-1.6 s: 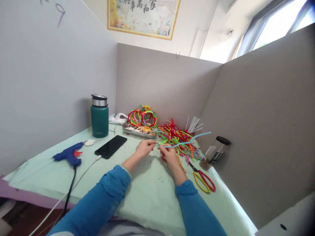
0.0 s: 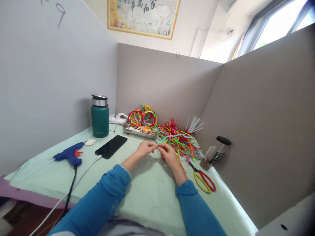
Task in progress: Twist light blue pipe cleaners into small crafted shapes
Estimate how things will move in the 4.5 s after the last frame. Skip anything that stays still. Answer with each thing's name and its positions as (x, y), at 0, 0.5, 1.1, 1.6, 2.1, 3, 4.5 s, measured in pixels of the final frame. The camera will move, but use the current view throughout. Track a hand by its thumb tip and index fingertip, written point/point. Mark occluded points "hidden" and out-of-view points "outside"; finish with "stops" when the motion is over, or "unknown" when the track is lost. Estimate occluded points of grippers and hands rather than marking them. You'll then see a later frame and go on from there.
left hand: (157, 146)/(155, 152) (158, 144)/(154, 152) (160, 146)/(157, 147) (159, 145)/(157, 147) (158, 144)/(156, 148) (158, 145)/(156, 149) (161, 151)/(158, 153)

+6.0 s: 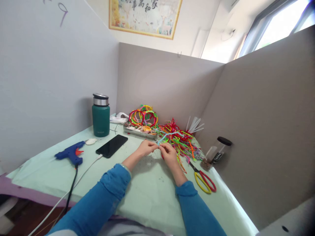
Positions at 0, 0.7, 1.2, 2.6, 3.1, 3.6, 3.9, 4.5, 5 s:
light blue pipe cleaner: (168, 134) (159, 134) (159, 135) (156, 144) (159, 147) (161, 148) (161, 147) (158, 144) (157, 146)
left hand: (159, 146)/(154, 152) (157, 145)/(156, 141) (158, 147)/(160, 144) (154, 141)/(155, 141) (155, 148)/(157, 152) (160, 153)/(157, 157) (159, 150)/(157, 154) (156, 141)/(156, 145) (157, 143)/(157, 144)
right hand: (160, 146)/(159, 147) (159, 147)/(158, 148) (162, 146)/(160, 147) (158, 148)/(159, 157) (165, 145)/(162, 150) (166, 142)/(165, 147) (166, 143)/(164, 148) (161, 148)/(158, 149) (157, 151)/(155, 155)

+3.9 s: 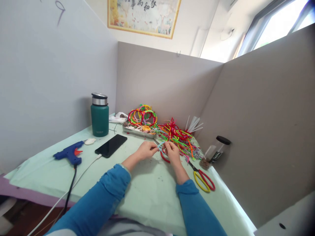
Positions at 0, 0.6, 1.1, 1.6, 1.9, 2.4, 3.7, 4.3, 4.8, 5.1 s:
light blue pipe cleaner: (161, 146) (158, 143) (157, 146) (160, 148) (160, 148) (160, 148) (160, 150) (160, 153) (156, 148) (158, 147)
left hand: (159, 149)/(157, 154) (156, 141)/(155, 145) (156, 142)/(156, 144) (159, 147)/(160, 146) (159, 146)/(160, 146) (159, 147)/(162, 145) (159, 145)/(159, 146) (159, 146)/(159, 147) (155, 140)/(155, 141) (155, 142)/(157, 142)
right hand: (166, 142)/(163, 147) (161, 147)/(157, 148) (156, 150)/(155, 154) (162, 145)/(160, 145) (162, 145)/(161, 145) (163, 145)/(160, 145) (161, 145)/(159, 146) (161, 145)/(160, 146) (154, 152)/(155, 157) (157, 149)/(157, 153)

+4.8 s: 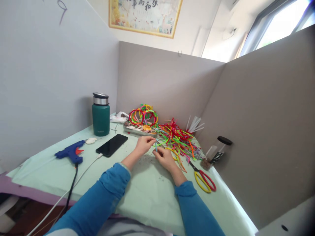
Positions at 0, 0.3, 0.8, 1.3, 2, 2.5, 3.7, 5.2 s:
light blue pipe cleaner: (156, 147) (159, 147) (161, 149) (161, 149) (168, 164) (166, 166) (157, 168) (164, 172)
left hand: (155, 140)/(155, 141) (156, 142)/(157, 142) (156, 146)/(159, 146) (156, 148)/(157, 149) (158, 148)/(156, 150) (156, 144)/(156, 147) (155, 142)/(156, 142) (158, 146)/(159, 146)
right hand: (154, 152)/(156, 157) (157, 149)/(157, 153) (159, 149)/(158, 150) (158, 148)/(158, 148) (167, 142)/(166, 147) (165, 144)/(164, 146) (155, 155)/(158, 160) (159, 146)/(160, 145)

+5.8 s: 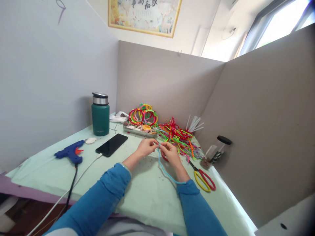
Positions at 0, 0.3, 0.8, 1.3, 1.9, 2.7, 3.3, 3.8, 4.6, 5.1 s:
light blue pipe cleaner: (165, 172) (165, 173) (164, 173) (165, 174) (165, 175) (168, 173) (171, 168) (170, 131) (166, 131) (161, 136)

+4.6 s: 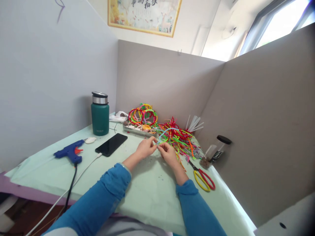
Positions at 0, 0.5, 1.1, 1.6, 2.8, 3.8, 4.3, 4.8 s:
light blue pipe cleaner: (165, 131) (161, 136) (158, 139) (158, 142) (156, 144) (155, 140) (155, 139) (154, 137)
left hand: (156, 146)/(156, 144) (156, 147)/(159, 146) (156, 147)/(158, 147) (156, 147)/(157, 148) stops

